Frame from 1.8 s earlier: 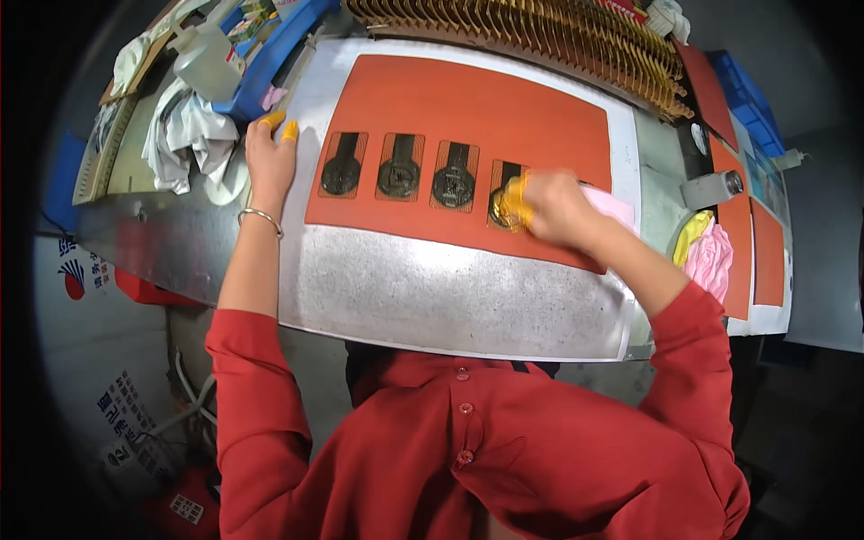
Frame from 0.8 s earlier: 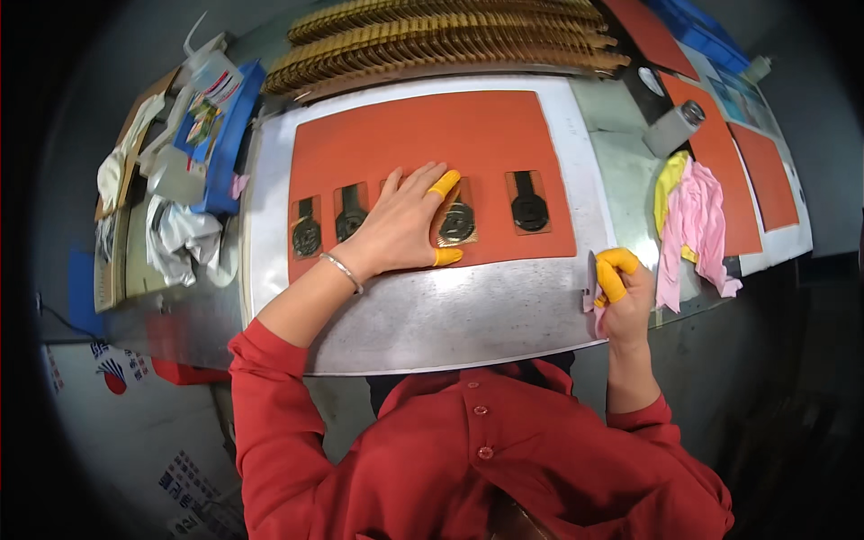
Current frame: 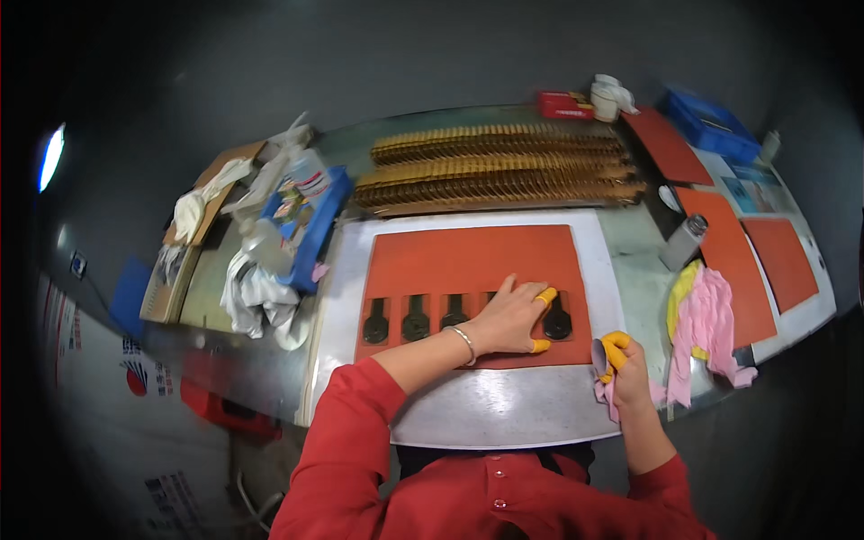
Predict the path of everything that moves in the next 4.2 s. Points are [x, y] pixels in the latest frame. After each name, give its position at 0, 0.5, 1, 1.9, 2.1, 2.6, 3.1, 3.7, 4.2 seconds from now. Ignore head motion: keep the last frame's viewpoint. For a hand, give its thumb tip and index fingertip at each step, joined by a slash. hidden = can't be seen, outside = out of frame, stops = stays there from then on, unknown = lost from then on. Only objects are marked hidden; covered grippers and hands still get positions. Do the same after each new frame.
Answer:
pink wiping cloth: [603, 373] [436, 243] [319, 217] [309, 221] [358, 197] [629, 367] [628, 349] [622, 334] [618, 352]
translucent squeeze bottle: [265, 246] [265, 246] [280, 237] [280, 237] [274, 236] [274, 245] stops
left hand: [544, 342]/[548, 293] [276, 269]/[243, 261] [296, 241]/[268, 240] [294, 240]/[273, 240] [289, 245]/[273, 245] [342, 278]/[334, 260] stops
right hand: [604, 342]/[600, 348] [411, 198]/[410, 207] [293, 175]/[287, 175] [288, 165]/[283, 172] [332, 123]/[330, 141] [582, 313]/[585, 314] [561, 334]/[562, 335] [552, 329]/[558, 328] [552, 319]/[556, 317]

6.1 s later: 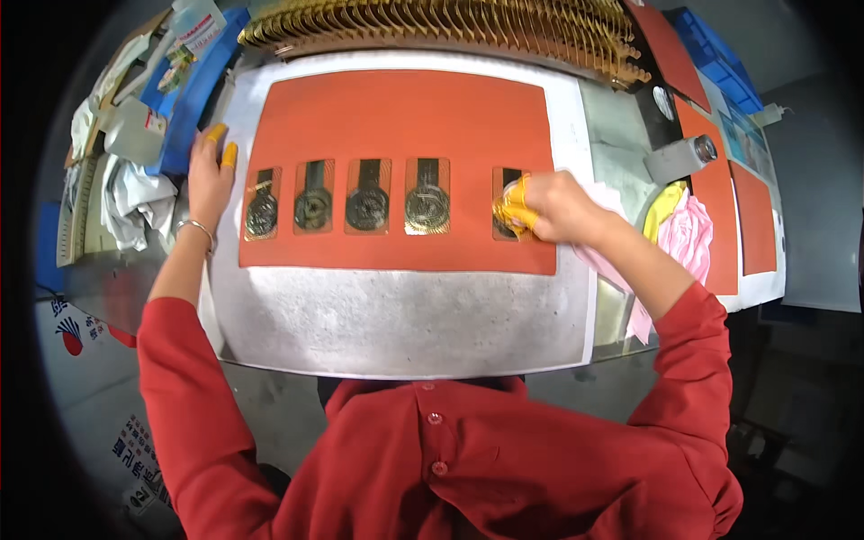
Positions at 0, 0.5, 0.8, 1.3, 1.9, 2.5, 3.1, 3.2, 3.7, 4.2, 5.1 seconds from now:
pink wiping cloth: [601, 223] [613, 221] [614, 232] [616, 236] [616, 235] [604, 197] [604, 194] [583, 215] [594, 214] [599, 191] [595, 245]
right hand: [516, 201]/[517, 199] [525, 223]/[526, 217] [528, 227]/[529, 222] [530, 233]/[536, 231] [530, 240]/[532, 234] [517, 186]/[519, 181] [517, 182]/[519, 177] [518, 176]/[519, 170] [512, 162]/[511, 157] [505, 201]/[506, 196] [521, 186]/[524, 182]

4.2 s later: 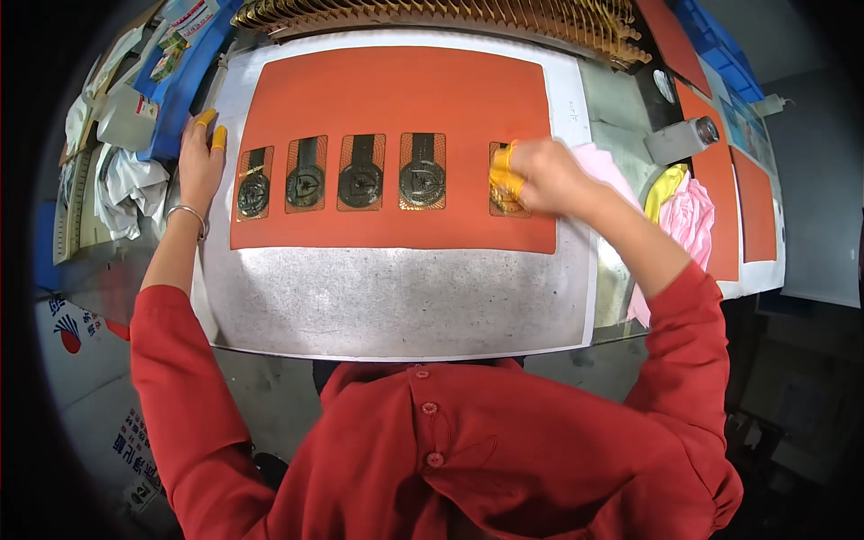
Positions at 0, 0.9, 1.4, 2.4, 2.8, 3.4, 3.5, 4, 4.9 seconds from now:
pink wiping cloth: [601, 171] [596, 227] [600, 200] [612, 191] [597, 202] [615, 205] [599, 185] [590, 172] [612, 197]
left hand: [216, 131]/[211, 112] [219, 127]/[216, 109] [218, 128]/[215, 110] [211, 134]/[207, 118] [216, 130]/[211, 113] [224, 124]/[218, 107] [225, 124]/[220, 106] [206, 139]/[206, 119] [318, 200]/[320, 160]
right hand: [504, 181]/[505, 176] [521, 166]/[523, 162] [509, 216]/[511, 213] [528, 189]/[528, 184] [513, 246]/[516, 241] [517, 180]/[521, 178] [512, 159]/[519, 157] [503, 198]/[503, 192] [515, 189]/[516, 184]

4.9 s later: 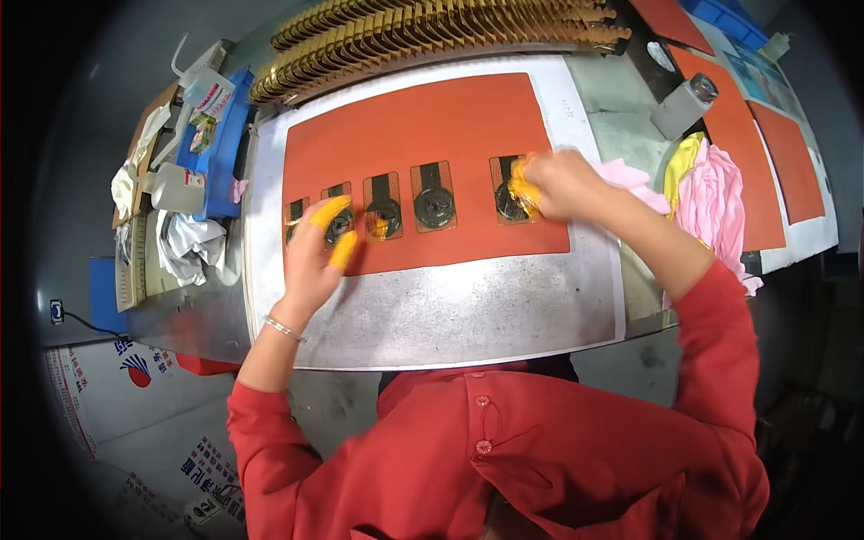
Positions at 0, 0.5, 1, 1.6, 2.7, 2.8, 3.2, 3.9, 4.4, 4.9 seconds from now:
pink wiping cloth: [628, 185] [647, 208] [652, 216] [643, 221] [660, 226] [658, 232] [649, 217] [659, 228] [662, 229] [662, 222]
gold and black metal plate: [433, 196] [433, 196] [433, 196] [433, 196] [433, 196] [433, 196] [433, 196] [526, 60] [610, 16] [616, 20]
gold and black metal plate: [513, 189] [522, 190] [525, 208] outside [293, 36] [290, 34] hidden hidden hidden hidden
left hand: [355, 231]/[351, 199] [521, 239]/[510, 151] [526, 242]/[512, 164] outside [294, 51]/[301, 18] [289, 49]/[298, 16] [409, 176]/[398, 98] [530, 93]/[538, 13] [611, 30]/[600, 0] [619, 35]/[610, 10]
right hand: [532, 196]/[534, 190] [606, 236]/[605, 230] [585, 181]/[584, 187] [597, 189]/[597, 195] [654, 175]/[651, 178] [655, 177]/[653, 178] [644, 168]/[640, 166] [601, 182]/[599, 188] [598, 195]/[595, 200] [599, 193]/[597, 198]

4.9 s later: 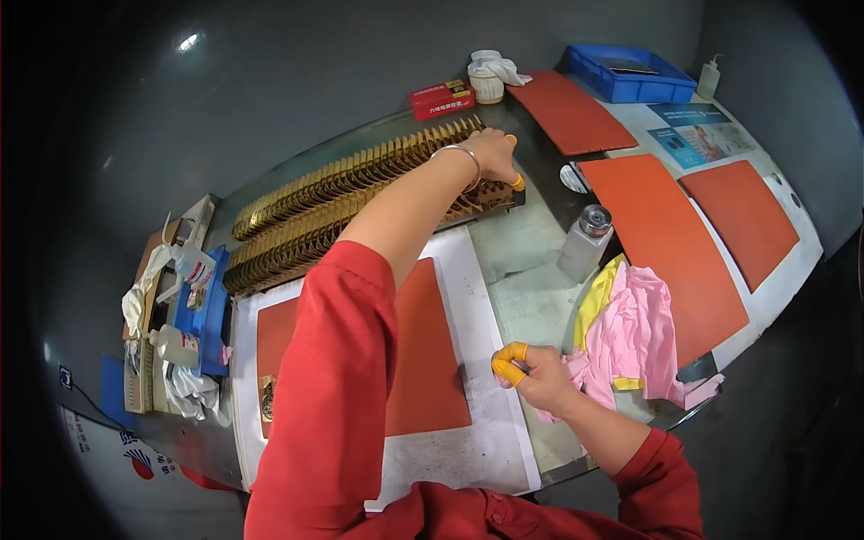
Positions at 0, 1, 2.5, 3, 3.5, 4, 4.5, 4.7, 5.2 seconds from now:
pink wiping cloth: [567, 375] [555, 394] [550, 402] [545, 389] [547, 401] [557, 395] [558, 394] [559, 390] [550, 390]
gold and black metal plate: [267, 398] [267, 398] [267, 398] hidden hidden hidden [270, 409] [275, 400] [255, 347]
gold and black metal plate: [296, 399] [296, 399] [296, 399] [289, 403] [409, 175] [486, 170] hidden hidden hidden
left hand: [512, 182]/[504, 153] [330, 429]/[313, 368] [289, 427]/[275, 361] [301, 428]/[279, 373] [418, 202]/[400, 149] [492, 189]/[478, 145] [281, 433]/[267, 368] [284, 426]/[269, 371] [271, 367]/[244, 307]
right hand: [495, 367]/[494, 371] [505, 356]/[505, 356] [521, 351]/[518, 349] [488, 349]/[491, 356] [499, 361]/[501, 366] [503, 359]/[503, 364] [531, 341]/[531, 342] [535, 337]/[534, 338] [507, 348]/[508, 353]

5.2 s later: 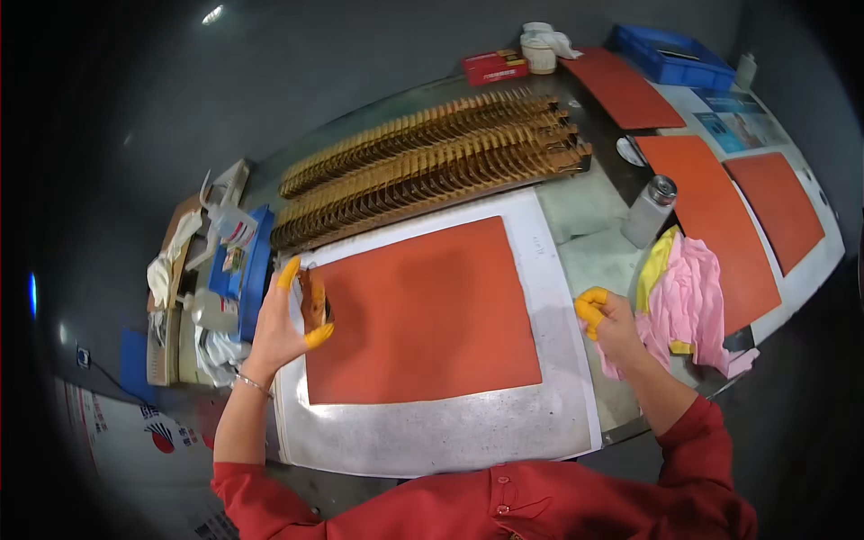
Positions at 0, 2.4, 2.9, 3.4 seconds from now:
gold and black metal plate: hidden [519, 132] [491, 328] [495, 323]
stack of gold metal plates: hidden [516, 132] [488, 330] [420, 354]
left hand: [329, 323]/[304, 258] [536, 158]/[513, 105] [483, 351]/[500, 283] [410, 369]/[434, 307]
right hand: [576, 306]/[576, 311] [569, 314]/[567, 319] [586, 299]/[584, 303] [594, 296]/[591, 297]

